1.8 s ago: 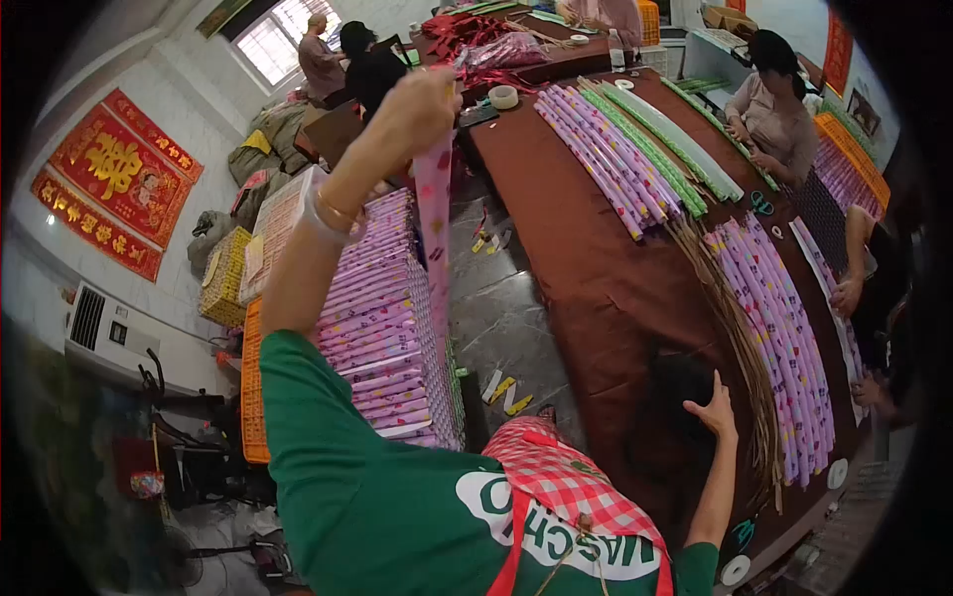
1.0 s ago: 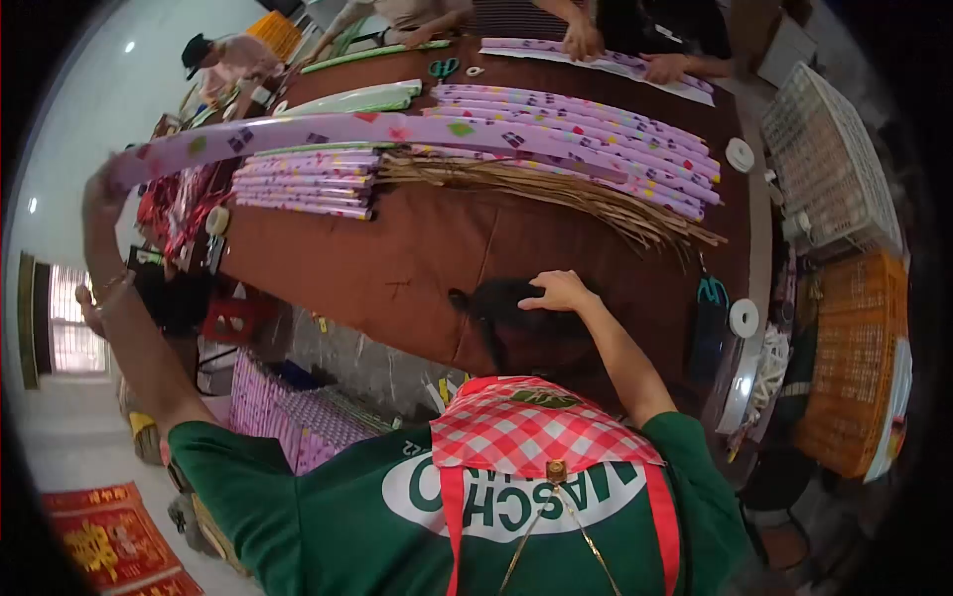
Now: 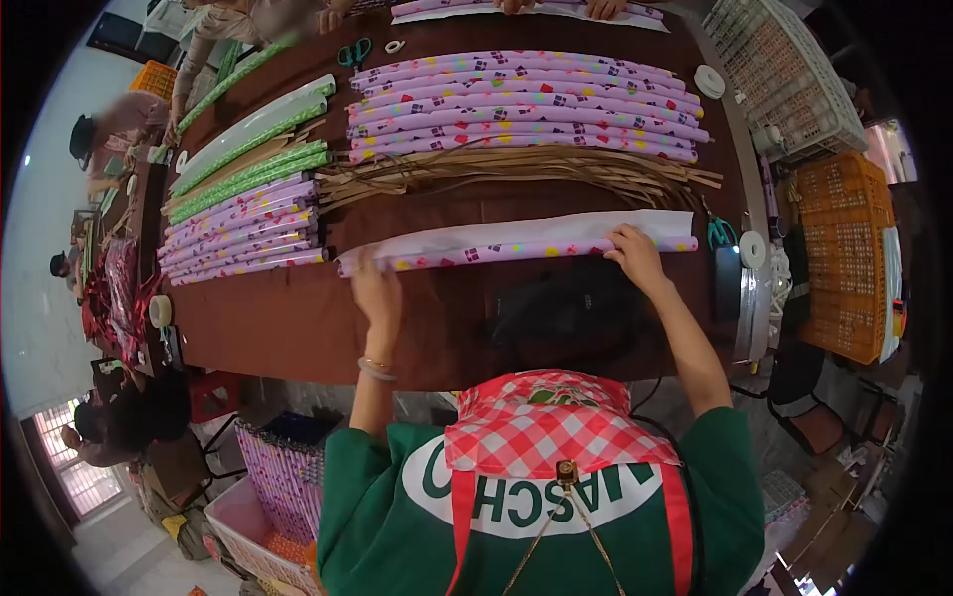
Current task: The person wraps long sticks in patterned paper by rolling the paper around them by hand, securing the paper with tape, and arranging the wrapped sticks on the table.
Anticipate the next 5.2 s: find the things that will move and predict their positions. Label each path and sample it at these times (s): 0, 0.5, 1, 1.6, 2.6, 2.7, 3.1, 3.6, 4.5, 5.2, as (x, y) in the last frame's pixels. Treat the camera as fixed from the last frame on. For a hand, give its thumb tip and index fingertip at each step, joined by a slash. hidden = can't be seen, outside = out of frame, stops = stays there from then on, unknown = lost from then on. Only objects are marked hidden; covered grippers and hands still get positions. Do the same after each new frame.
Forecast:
purple patterned paper roll with loose white flap: (514, 241) (529, 247) (530, 243) (529, 242) (512, 222) (513, 227) (528, 228) stops
black waist bag: (569, 302) (569, 302) (569, 302) (569, 302) (569, 302) (569, 302) (569, 302) (569, 302) (545, 290) (536, 277)
left hand: (389, 259)/(372, 243) (486, 272)/(481, 256) (480, 269)/(480, 255) (485, 272)/(478, 257) outside outside outside outside (476, 317)/(463, 296) (463, 301)/(454, 285)
right hand: (607, 256)/(607, 236) (623, 262)/(628, 249) (559, 241)/(559, 241) (632, 264)/(633, 246) (624, 265)/(616, 247) (615, 276)/(607, 260) (643, 321)/(637, 305) (642, 342)/(651, 312) (615, 303)/(620, 275) (705, 297)/(742, 275)

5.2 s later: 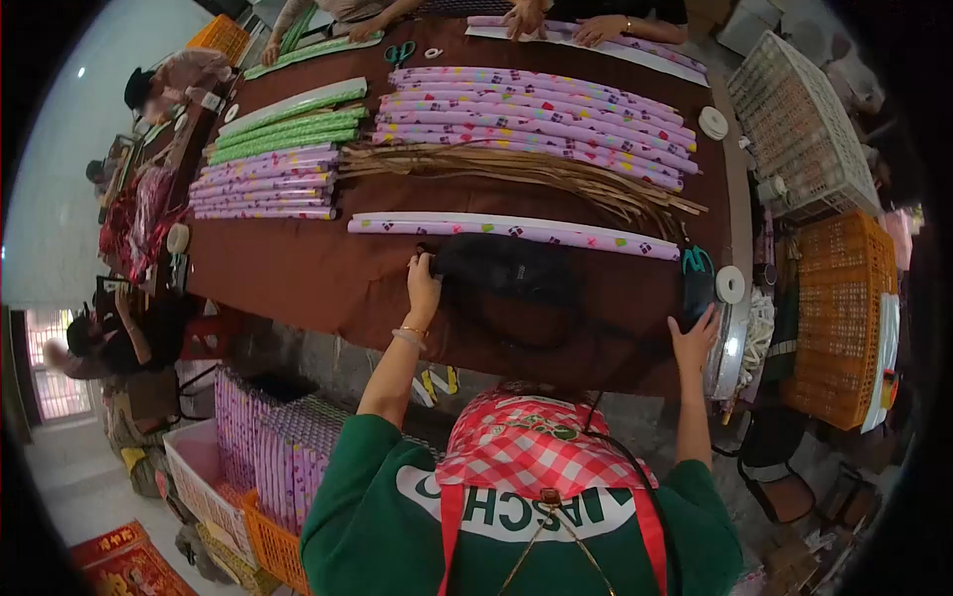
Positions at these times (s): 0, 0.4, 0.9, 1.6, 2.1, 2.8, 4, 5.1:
purple patterned paper roll with loose white flap: (515, 229) (515, 229) (500, 229) (521, 227) (543, 222) (363, 223) (356, 466) (348, 499)
black waist bag: (506, 267) (500, 269) (475, 278) (438, 255) (424, 254) (413, 259) stops
left hand: (437, 274)/(432, 257) (456, 305)/(421, 291) (379, 249)/(370, 224) (386, 221)/(382, 209) (398, 206)/(398, 193) (221, 261)/(219, 250) (346, 519)/(354, 527) (343, 512)/(335, 520)
right hand: (672, 319)/(713, 303) (600, 333)/(624, 297) (482, 303)/(465, 254) (446, 285)/(416, 241) (429, 275)/(408, 234) (490, 202)/(474, 191) (328, 404)/(325, 407) (349, 463)/(338, 463)

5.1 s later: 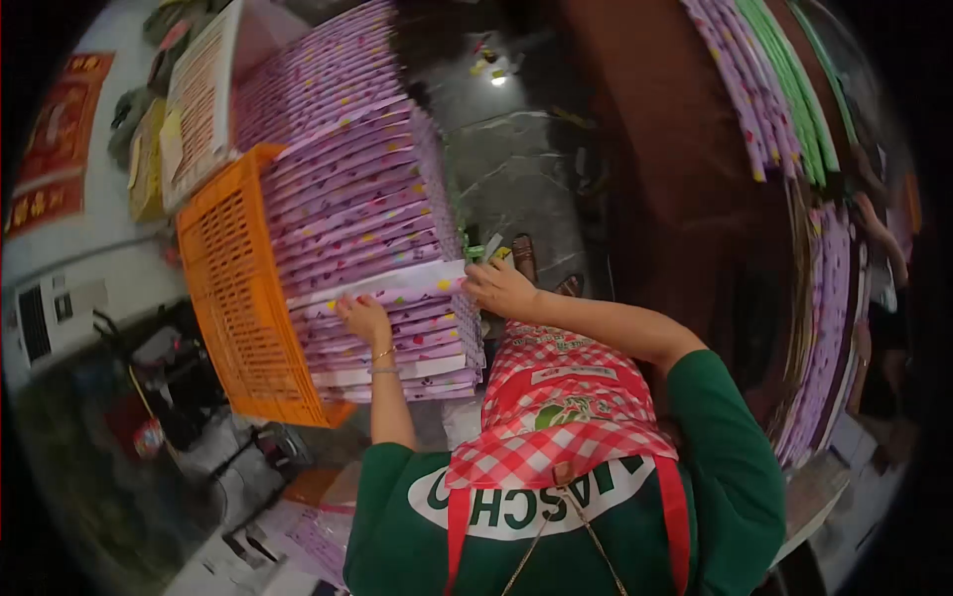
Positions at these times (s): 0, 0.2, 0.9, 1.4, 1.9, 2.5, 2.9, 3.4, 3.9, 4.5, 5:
black waist bag: (754, 317) (754, 317) (750, 301) (745, 231) (745, 246) stops
purple patterned wrapped stick: (706, 52) (706, 52) (706, 52) (706, 52) (706, 52) (734, 63) (765, 97) (705, 107) (675, 23) (622, 10) (613, 27)
left hand: (363, 297)/(341, 291) (370, 297)/(342, 294) (648, 257)/(670, 229) (669, 123)/(685, 103) (725, 79)/(711, 79) (751, 91)/(764, 66) (767, 77)/(771, 67) (756, 79)/(751, 105) outside outside (653, 26)/(645, 2)
right hand: (476, 299)/(467, 286) (625, 302)/(629, 279) (744, 310)/(778, 301) (755, 244)/(778, 221) (782, 189)/(778, 193) (793, 183)/(790, 189) (868, 240)/(864, 239) (861, 151)/(848, 154) (683, 70)/(683, 67) (687, 104)/(703, 96) (709, 101)/(720, 93)

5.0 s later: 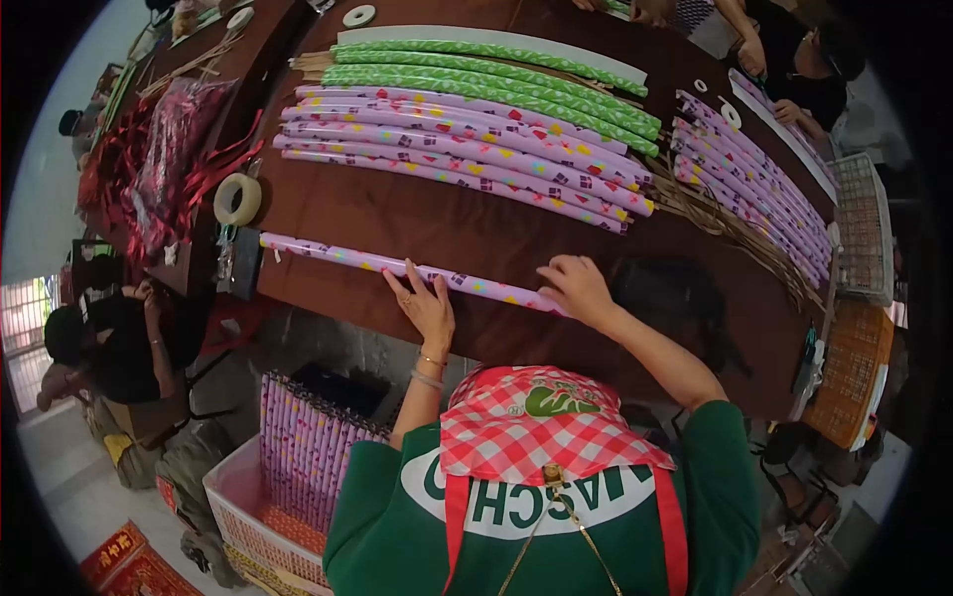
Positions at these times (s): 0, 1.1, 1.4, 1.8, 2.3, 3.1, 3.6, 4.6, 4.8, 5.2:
black waist bag: (667, 295) (667, 295) (667, 295) (667, 295) (667, 295) (667, 295) (707, 291) (777, 322) (737, 298) (705, 288)
purple patterned wrapped stick: (410, 271) (436, 264) (436, 264) (436, 264) (436, 264) (444, 267) (448, 264) stops
purple patterned wrapped stick: hidden (544, 245) (322, 124) (355, 285) (420, 281) (436, 285) (442, 279) stops
purple patterned wrapped stick: hidden hidden hidden hidden hidden hidden hidden (566, 183) (522, 168) outside
left hand: (440, 276)/(406, 260) (548, 266)/(540, 211) (460, 184)/(441, 181) (317, 256)/(348, 255) (396, 276)/(390, 273) (491, 295)/(475, 247) (515, 307)/(519, 261) (525, 188)/(543, 162) (512, 174)/(528, 151) outside
right hand: (547, 293)/(545, 273) (700, 250)/(703, 228) (649, 307)/(683, 259) (515, 355)/(500, 315) (525, 324)/(516, 299) (609, 309)/(604, 264) (683, 285)/(673, 252) (696, 266)/(711, 242) (771, 330)/(773, 330) (622, 338)/(624, 329)

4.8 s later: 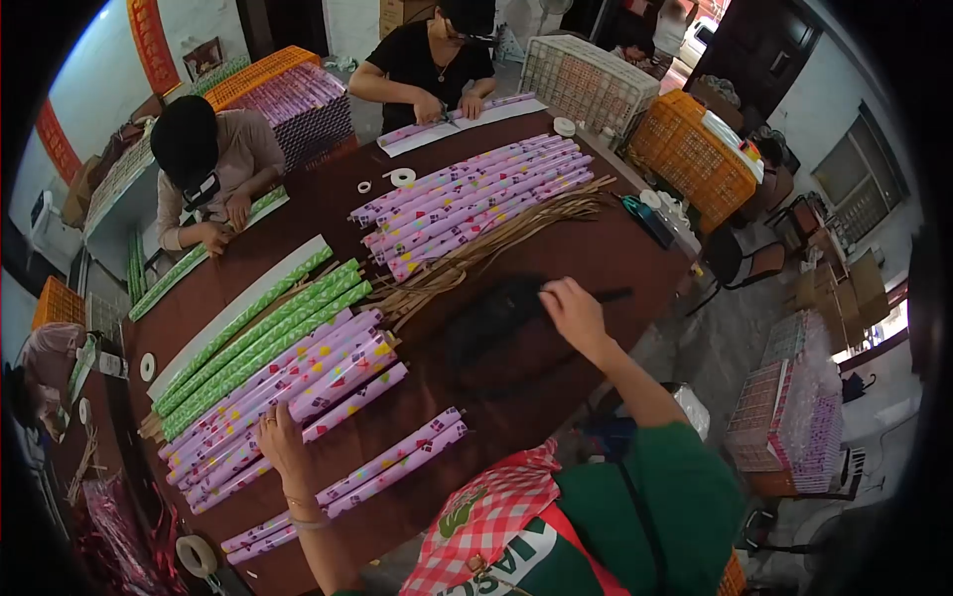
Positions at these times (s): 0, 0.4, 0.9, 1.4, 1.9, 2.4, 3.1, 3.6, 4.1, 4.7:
purple patterned wrapped stick: (348, 483) (348, 483) (348, 483) (348, 483) (348, 483) (348, 483) (348, 483) (337, 493) (336, 492) (322, 500)
purple patterned wrapped stick: (354, 498) (354, 498) (354, 498) (354, 498) (354, 498) (354, 498) (354, 498) (344, 505) (343, 505) (333, 511)
purple patterned wrapped stick: (290, 416) (76, 373) (184, 439) (348, 487) (330, 474) (307, 481) (312, 485) (315, 484) (318, 482) (312, 489)
left hand: (291, 424)/(281, 404) (130, 408)/(96, 393) (136, 525)/(106, 522) (275, 536)/(253, 525) (287, 528)/(281, 523) (312, 495)/(296, 487) (333, 478)/(320, 470) (377, 499)/(334, 464) (377, 498)/(330, 463) (371, 496)/(325, 466)
right hand: (544, 296)/(549, 291) (461, 436)/(457, 428) (303, 459)/(261, 465) (418, 434)/(397, 429) (419, 419)/(396, 411) (407, 428)/(388, 419) (410, 431)/(391, 422) (450, 445)/(408, 409) (433, 422)/(427, 392) (394, 396)/(380, 378)

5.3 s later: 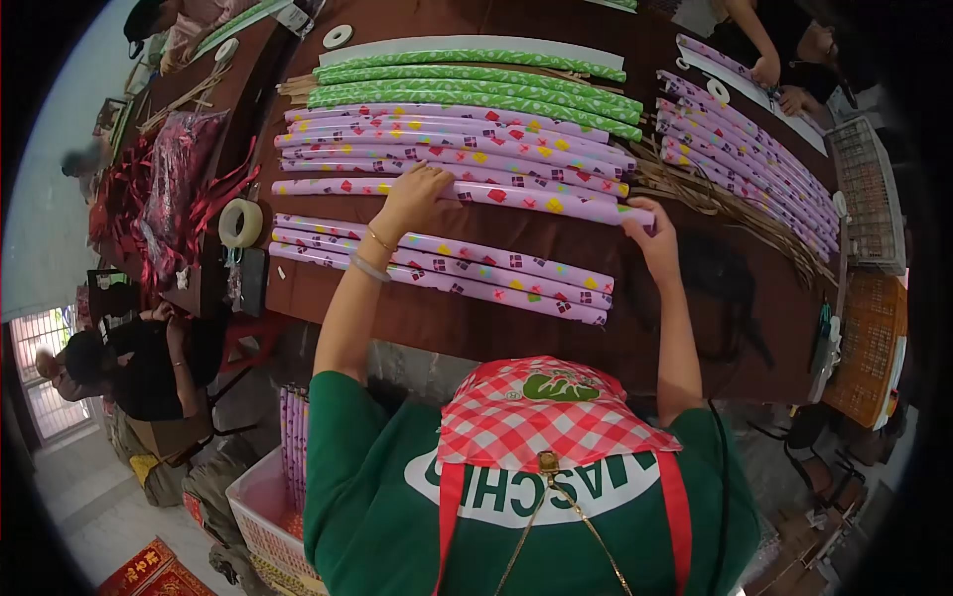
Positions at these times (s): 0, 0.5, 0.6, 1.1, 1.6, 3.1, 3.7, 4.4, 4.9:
purple patterned wrapped stick: (462, 191) (199, 139) (261, 144) (433, 210) stops
purple patterned wrapped stick: hidden hidden hidden (449, 170) (449, 170) (449, 170) (446, 167) (407, 156) (373, 148)
left hand: (452, 201)/(449, 174) (97, 94)/(91, 88) (102, 123)/(90, 120) (372, 182)/(391, 189) (448, 220)/(443, 203) (422, 204)/(417, 198) (420, 193)/(416, 179) outside (280, 107)/(304, 113)
right hand: (625, 221)/(629, 204) (558, 242)/(576, 199) (523, 285)/(536, 231) (577, 256)/(579, 232) (580, 265)/(571, 242) (590, 254)/(593, 240) (594, 190)/(598, 167) (623, 151)/(643, 119) (591, 218)/(605, 181)

